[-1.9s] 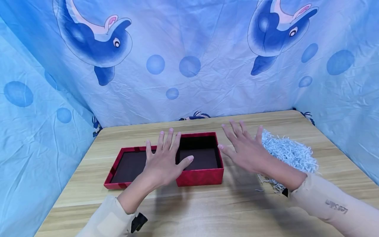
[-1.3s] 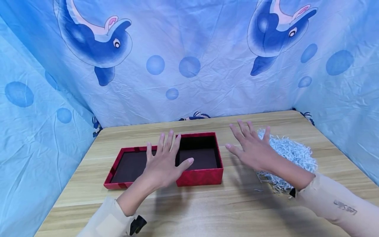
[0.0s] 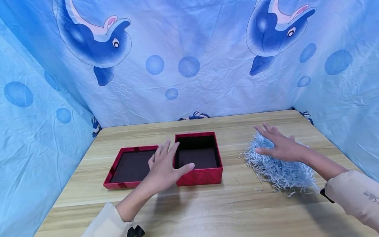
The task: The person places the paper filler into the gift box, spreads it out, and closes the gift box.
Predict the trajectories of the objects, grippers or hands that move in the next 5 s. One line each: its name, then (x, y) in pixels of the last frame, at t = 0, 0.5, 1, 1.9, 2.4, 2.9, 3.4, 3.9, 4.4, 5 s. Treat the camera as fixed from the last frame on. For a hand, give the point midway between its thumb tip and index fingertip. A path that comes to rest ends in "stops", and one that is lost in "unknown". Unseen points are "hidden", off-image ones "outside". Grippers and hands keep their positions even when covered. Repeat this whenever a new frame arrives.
light blue shredded paper filler: (281, 166) (281, 166) (281, 166) (277, 161) (275, 163) (273, 163) (274, 157) (273, 149) (268, 141) (259, 137)
right hand: (254, 137) (264, 139) (267, 145) (266, 155) (267, 156) (269, 154) (273, 147) (274, 137) (269, 130) (260, 125)

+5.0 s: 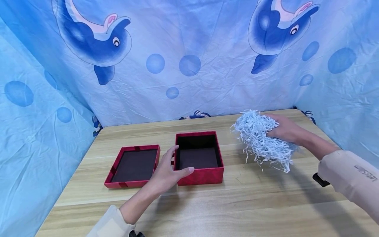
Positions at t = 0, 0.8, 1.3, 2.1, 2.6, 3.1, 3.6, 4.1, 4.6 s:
light blue shredded paper filler: (263, 139) (252, 135) (243, 133) (223, 132) (211, 135) (203, 137) (196, 141) (192, 144) (190, 148)
right hand: (262, 125) (250, 121) (242, 119) (222, 119) (210, 122) (202, 125) (194, 129) (188, 134) (186, 143)

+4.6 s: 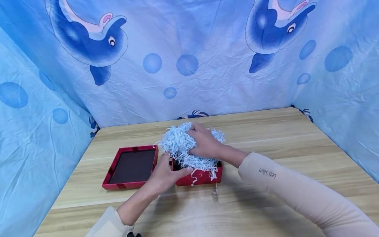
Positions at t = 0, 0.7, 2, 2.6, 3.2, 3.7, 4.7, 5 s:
light blue shredded paper filler: (188, 148) (189, 149) (190, 150) (191, 150) (192, 152) (192, 154) stops
right hand: (184, 143) (183, 138) (184, 152) (181, 143) unknown

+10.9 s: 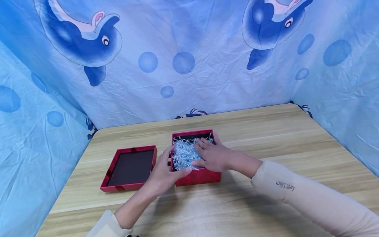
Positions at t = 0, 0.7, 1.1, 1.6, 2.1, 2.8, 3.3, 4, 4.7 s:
left hand: (178, 157) (178, 157) (178, 156) (178, 156) (179, 156) (178, 156) (178, 156) (177, 156) (165, 153)

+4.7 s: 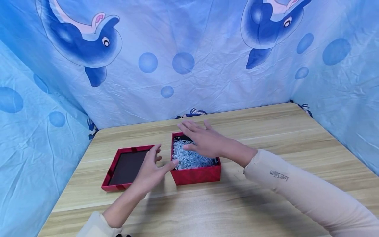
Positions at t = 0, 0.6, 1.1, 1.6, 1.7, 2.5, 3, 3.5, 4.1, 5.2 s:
red gift box lid: (129, 168) (129, 168) (129, 168) (129, 168) (129, 168) (129, 168) (131, 168) (131, 168) (131, 168) (128, 157)
left hand: (165, 152) (142, 148) (118, 142) (104, 144) (104, 146) (105, 150) (108, 154) (111, 156) (113, 156) (109, 145)
right hand: (176, 136) (166, 139) (152, 138) (142, 144) (139, 147) (144, 154) (145, 158) (143, 162) (143, 163) (140, 150)

